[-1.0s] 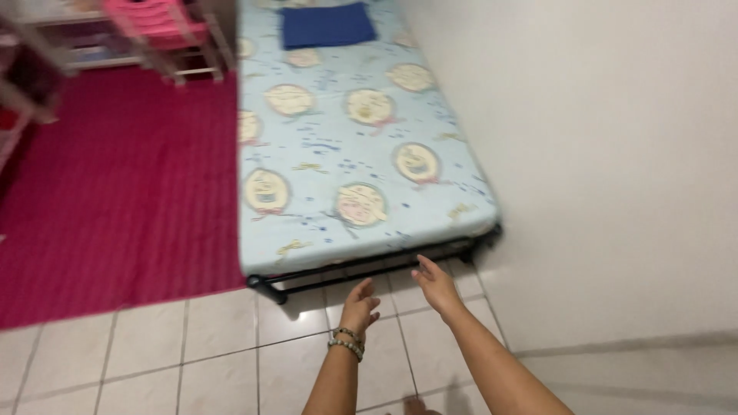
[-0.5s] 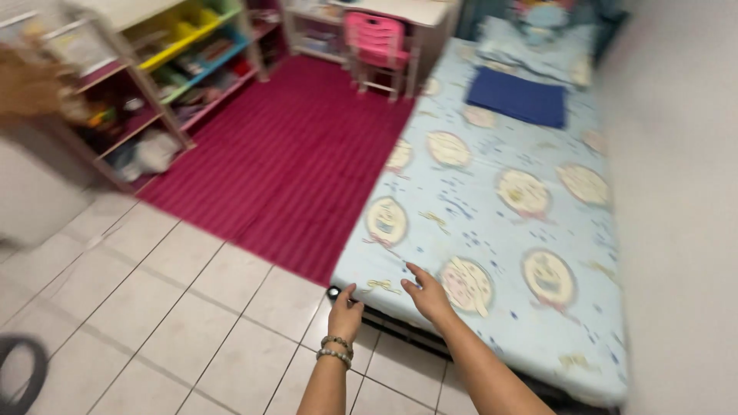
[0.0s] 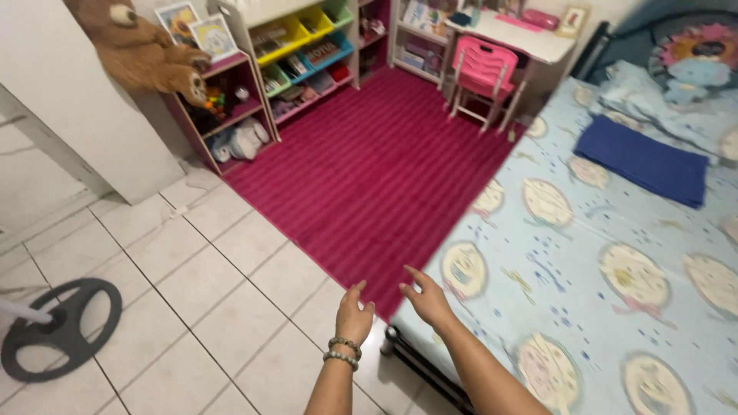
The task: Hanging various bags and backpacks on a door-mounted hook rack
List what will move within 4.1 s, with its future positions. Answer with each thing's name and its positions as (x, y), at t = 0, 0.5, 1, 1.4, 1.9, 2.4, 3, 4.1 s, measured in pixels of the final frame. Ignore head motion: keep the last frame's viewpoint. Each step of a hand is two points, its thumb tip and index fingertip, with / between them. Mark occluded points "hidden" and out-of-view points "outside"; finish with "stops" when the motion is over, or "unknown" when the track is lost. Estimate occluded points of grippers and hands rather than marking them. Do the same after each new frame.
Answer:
left hand: (370, 303)/(364, 282) (309, 218)/(306, 203) (312, 144)/(308, 132) (318, 101)/(313, 93) (324, 56)/(319, 48) (321, 34)/(314, 30) (302, 21)/(295, 18) (301, 44)/(299, 35)
right hand: (401, 285)/(405, 266) (330, 201)/(337, 187) (327, 125)/(332, 116) (332, 86)/(335, 78) (332, 42)/(335, 36) (329, 24)/(330, 20) (307, 13)/(308, 12) (301, 44)/(300, 35)

